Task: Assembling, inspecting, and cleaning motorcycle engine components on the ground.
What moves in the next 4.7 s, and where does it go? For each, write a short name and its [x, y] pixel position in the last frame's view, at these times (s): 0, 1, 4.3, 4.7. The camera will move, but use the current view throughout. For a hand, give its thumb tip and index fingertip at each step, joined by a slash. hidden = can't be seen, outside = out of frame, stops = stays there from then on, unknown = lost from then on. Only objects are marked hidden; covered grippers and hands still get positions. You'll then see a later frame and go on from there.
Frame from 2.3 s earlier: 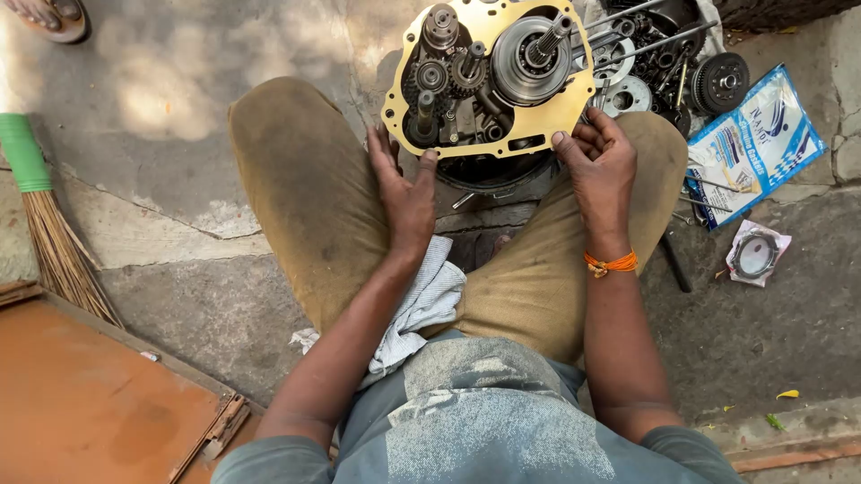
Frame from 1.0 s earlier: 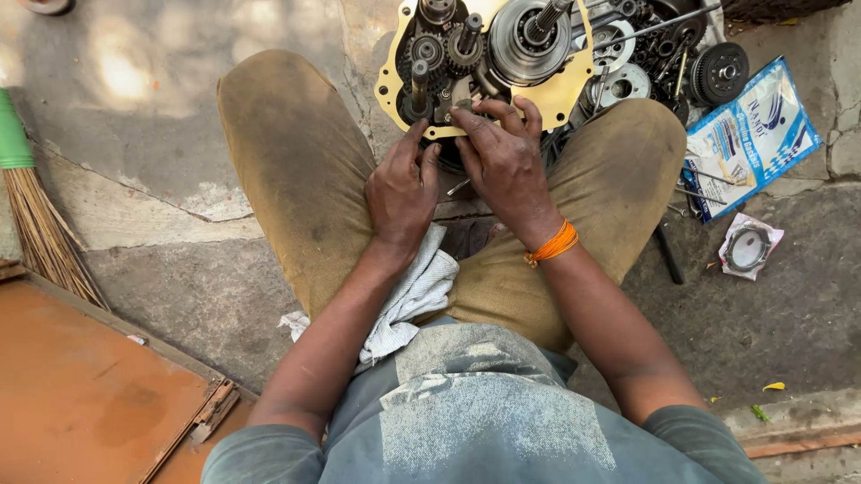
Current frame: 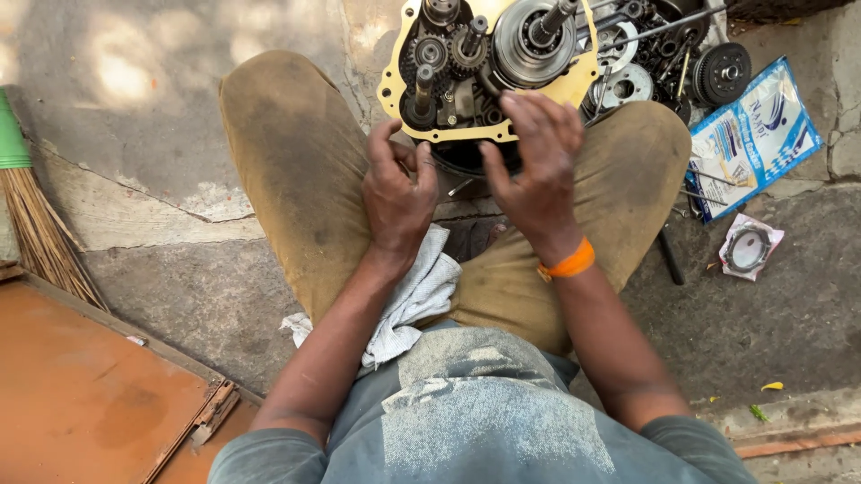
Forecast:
left hand: [425, 149]/[396, 119] [423, 92]/[397, 35] [462, 63]/[431, 122] [463, 61]/[433, 122]
right hand: [484, 144]/[505, 98] [545, 123]/[565, 94] unknown

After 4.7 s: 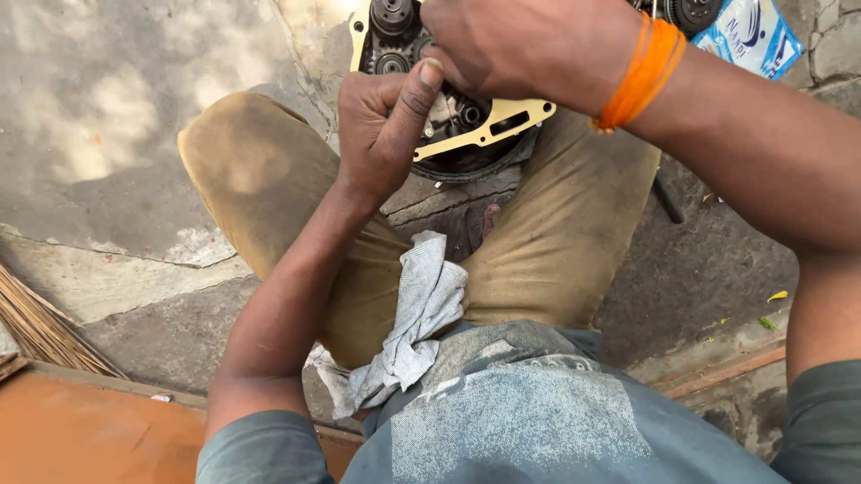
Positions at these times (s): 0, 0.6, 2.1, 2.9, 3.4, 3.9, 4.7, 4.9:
steel kick-start shaft with gear: hidden hidden [422, 105] hidden hidden [376, 115] hidden hidden
left hand: [427, 71]/[412, 138] [414, 66]/[404, 132] [415, 42]/[406, 120] [403, 74]/[369, 121] [362, 44]/[381, 117] [413, 79]/[397, 117] [389, 70]/[397, 136] [401, 75]/[387, 139]

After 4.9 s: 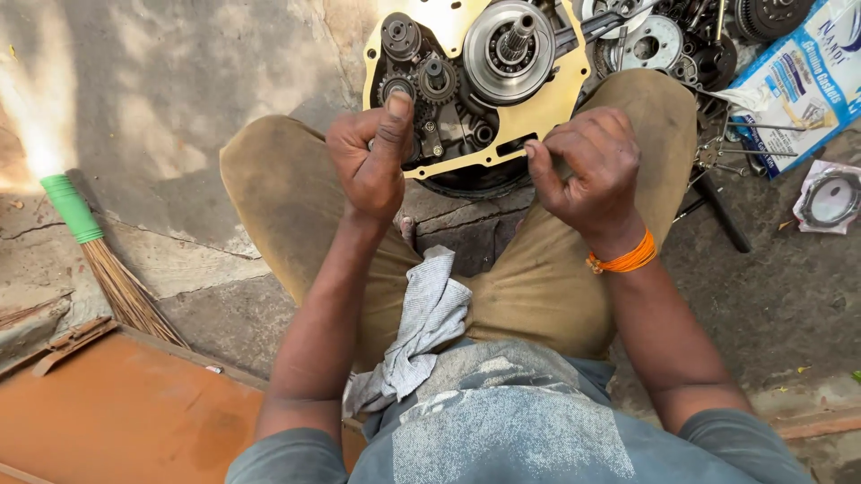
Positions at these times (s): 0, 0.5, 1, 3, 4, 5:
left hand: [396, 104]/[389, 162] [416, 113]/[388, 167] [410, 108]/[396, 166] [400, 108]/[392, 163] [387, 101]/[386, 155] [320, 99]/[355, 66]
right hand: [532, 133]/[551, 148] [442, 81]/[447, 57] [432, 70]/[462, 59] [419, 76]/[477, 51] [453, 78]/[499, 42] [710, 122]/[702, 123]

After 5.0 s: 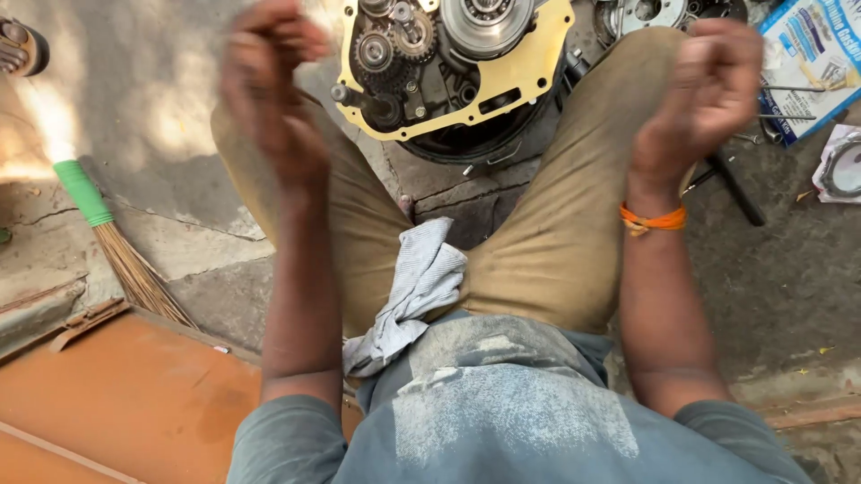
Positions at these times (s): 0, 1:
grey-white cloth rag: [412, 293] [410, 275]
left hand: [244, 59]/[288, 21] [408, 275]/[372, 240]
right hand: [698, 45]/[691, 49] [388, 222]/[395, 245]

